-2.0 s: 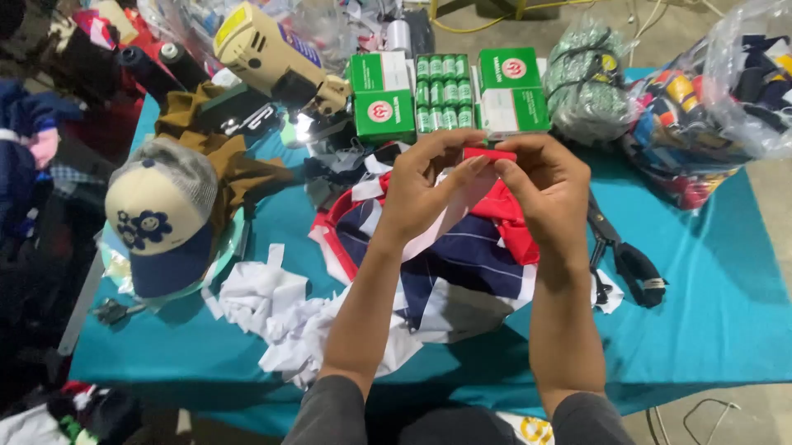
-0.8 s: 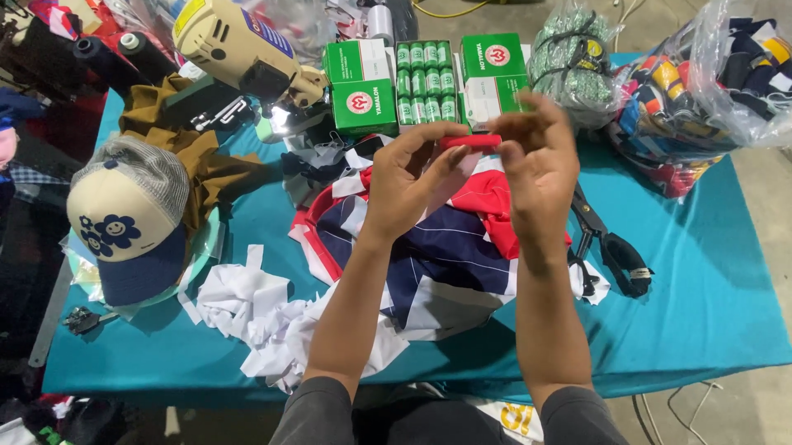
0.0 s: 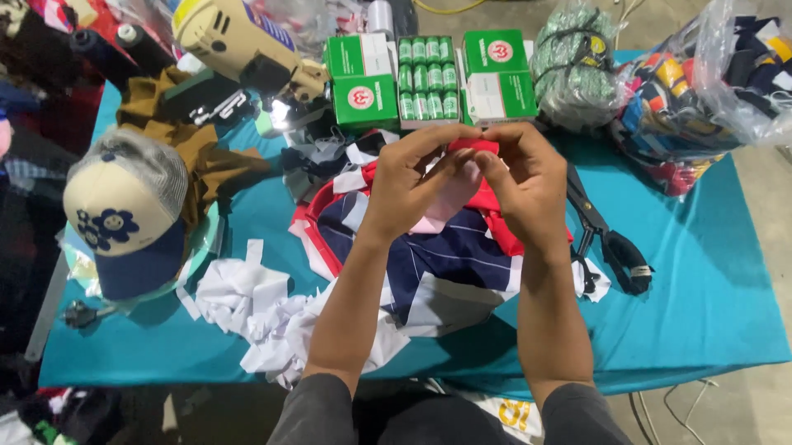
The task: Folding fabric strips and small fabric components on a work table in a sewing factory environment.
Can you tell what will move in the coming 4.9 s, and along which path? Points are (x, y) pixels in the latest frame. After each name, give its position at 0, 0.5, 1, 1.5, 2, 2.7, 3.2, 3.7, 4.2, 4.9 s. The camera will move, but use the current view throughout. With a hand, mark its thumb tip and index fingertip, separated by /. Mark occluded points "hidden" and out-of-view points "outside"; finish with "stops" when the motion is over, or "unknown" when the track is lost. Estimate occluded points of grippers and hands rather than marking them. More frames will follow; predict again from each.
red fabric strip with pale backing: (468, 158) (470, 151) (471, 145) (480, 138) (486, 146) (473, 149) (476, 143) (468, 143) (469, 145) (465, 150)
left hand: (471, 152)/(481, 129) (477, 143)/(474, 128) (461, 152)/(457, 118) (468, 142)/(464, 112) (472, 149)/(460, 114) (465, 146)/(458, 116) (464, 148)/(461, 128) (457, 146)/(457, 123) (465, 144)/(462, 104) (459, 141)/(460, 120)
right hand: (478, 155)/(482, 136) (479, 145)/(486, 130) (482, 145)/(485, 126) (497, 135)/(503, 117) (483, 167)/(552, 88) (504, 146)/(495, 126) (500, 141)/(498, 123) (484, 142)/(486, 121) (477, 145)/(481, 121) (477, 144)/(484, 119)

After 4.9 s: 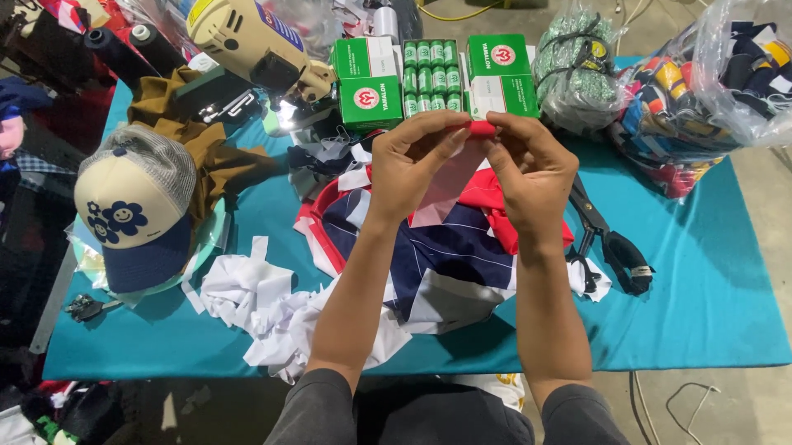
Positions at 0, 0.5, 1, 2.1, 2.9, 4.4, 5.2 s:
red fabric strip with pale backing: (470, 143) (554, 126) (608, 160) (421, 122) (291, 124) (483, 168) (486, 143)
left hand: (465, 135)/(466, 115) (498, 173)/(490, 181) (421, 145)/(398, 171) (384, 107)/(372, 88) (231, 106)/(208, 103) (467, 169)/(477, 157) (482, 150)/(490, 122)
right hand: (481, 138)/(489, 113) (620, 109)/(631, 93) (789, 158)/outside (482, 166)/(479, 169) (635, 127)/(634, 147) (491, 161)/(478, 142) (503, 138)/(502, 110)

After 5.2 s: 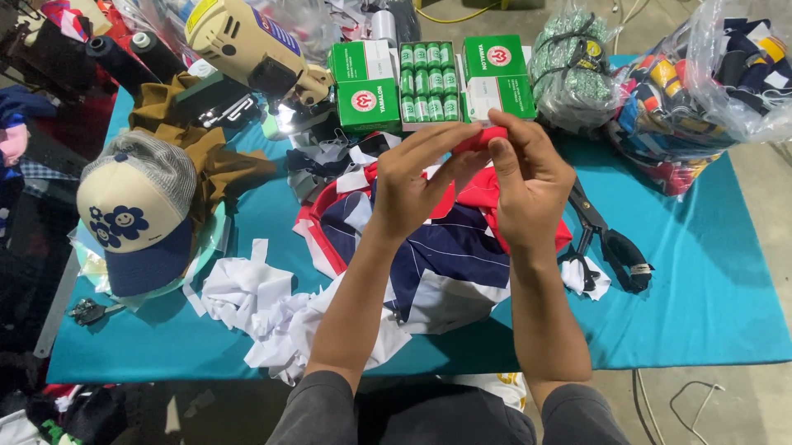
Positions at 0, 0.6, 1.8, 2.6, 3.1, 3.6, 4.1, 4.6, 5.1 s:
red fabric strip with pale backing: (478, 143) (479, 147) (492, 162) (633, 126) (614, 122) (558, 127) (500, 164) (476, 155) (406, 127)
left hand: (474, 151)/(481, 123) (469, 153)/(480, 136) (482, 163)/(492, 139) (429, 140)/(437, 135) (363, 123)/(375, 123) (260, 128)/(312, 169) (470, 181)/(477, 127) (470, 162)/(467, 127) (319, 103)/(300, 85)
right hand: (494, 138)/(492, 111) (484, 143)/(486, 119) (516, 151)/(494, 133) (756, 128)/(763, 118) (738, 123)/(741, 116) (689, 116)/(683, 105) (503, 170)/(513, 140) (460, 188)/(459, 183) (531, 172)/(524, 208)

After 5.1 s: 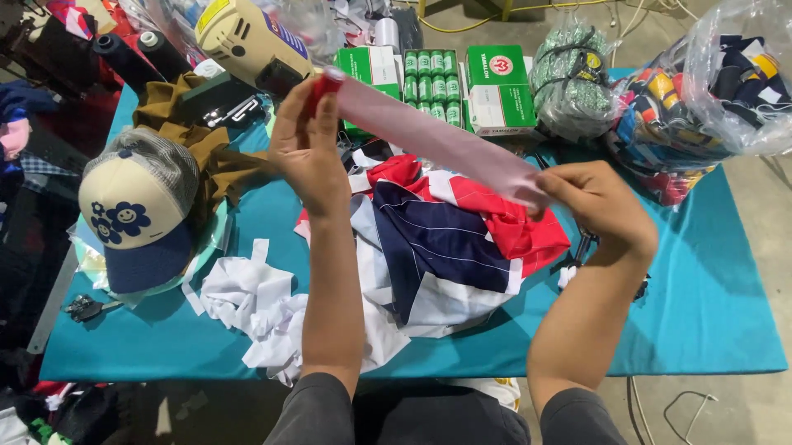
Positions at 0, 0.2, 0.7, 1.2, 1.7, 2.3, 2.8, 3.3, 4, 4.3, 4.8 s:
red fabric strip with pale backing: (415, 129) (409, 145) (479, 171) (479, 151) (480, 153) (480, 159) (479, 157) (484, 151) (489, 146) (492, 149) (484, 143)
left hand: (331, 103)/(313, 85) (404, 126)/(396, 107) (487, 179)/(490, 161) (482, 160)/(470, 127) (486, 164)/(483, 132) (476, 160)/(482, 134) (473, 162)/(482, 134) (483, 168)/(481, 122) (475, 148)/(485, 126) (478, 154)/(487, 127) (472, 149)/(481, 124)
right hand: (535, 177)/(527, 212) (573, 139)/(571, 129) (556, 168)/(554, 81) (504, 145)/(490, 139) (503, 146)/(488, 140) (495, 153)/(492, 136) (487, 155)/(490, 129) (496, 150)/(493, 130) (487, 162)/(531, 88) (491, 157)/(530, 86) (503, 145)/(498, 125)

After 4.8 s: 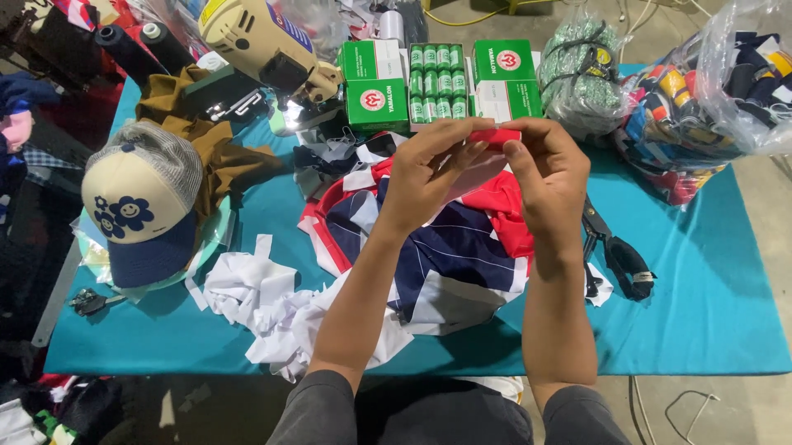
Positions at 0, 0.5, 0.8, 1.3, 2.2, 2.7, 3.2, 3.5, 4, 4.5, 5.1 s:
left hand: (479, 147)/(489, 121) (474, 150)/(485, 124) (476, 151)/(483, 120) (486, 155)/(497, 125) (481, 155)/(488, 128) (484, 160)/(487, 125) (490, 163)/(499, 141) (490, 169)/(490, 119) (484, 163)/(484, 117) (495, 167)/(502, 142) (483, 153)/(484, 120)
right hand: (510, 142)/(506, 122) (505, 144)/(500, 124) (513, 151)/(534, 96) (508, 149)/(499, 127) (504, 147)/(499, 124) (504, 149)/(504, 126) (517, 162)/(527, 84) (499, 154)/(501, 128) (498, 158)/(504, 127) (519, 161)/(527, 81) (497, 152)/(506, 119)

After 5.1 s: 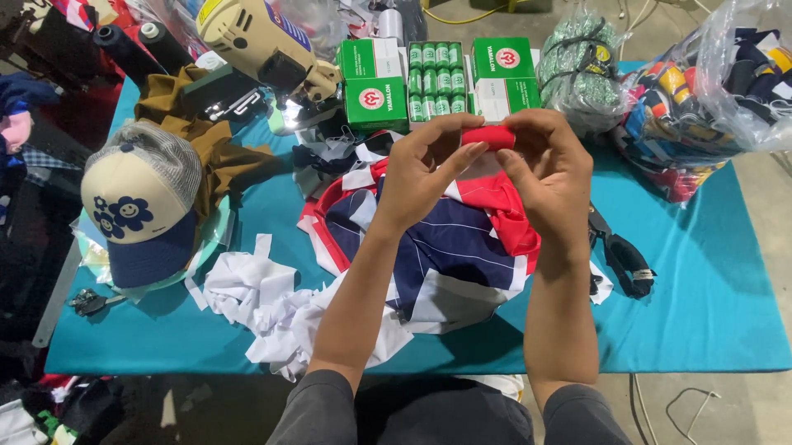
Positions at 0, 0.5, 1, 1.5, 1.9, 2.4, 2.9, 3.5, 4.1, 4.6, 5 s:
red fabric strip with pale backing: (488, 138) (482, 138) (485, 136) (493, 151) (480, 148) (477, 155) (490, 168) (746, 66) hidden hidden hidden
left hand: (481, 149)/(482, 116) (477, 152)/(480, 121) (477, 152)/(477, 119) (486, 165)/(493, 134) (486, 161)/(489, 130) (480, 166)/(485, 137) (507, 182)/(506, 139) (478, 227)/(472, 206) (462, 197)/(456, 162) (449, 196)/(447, 162) (401, 179)/(408, 165)
right hand: (495, 148)/(505, 115) (493, 151)/(500, 116) (495, 150)/(500, 118) (509, 154)/(514, 138) (485, 161)/(496, 138) (488, 176)/(497, 156) (489, 179)/(509, 169) (731, 86)/(758, 82) unknown

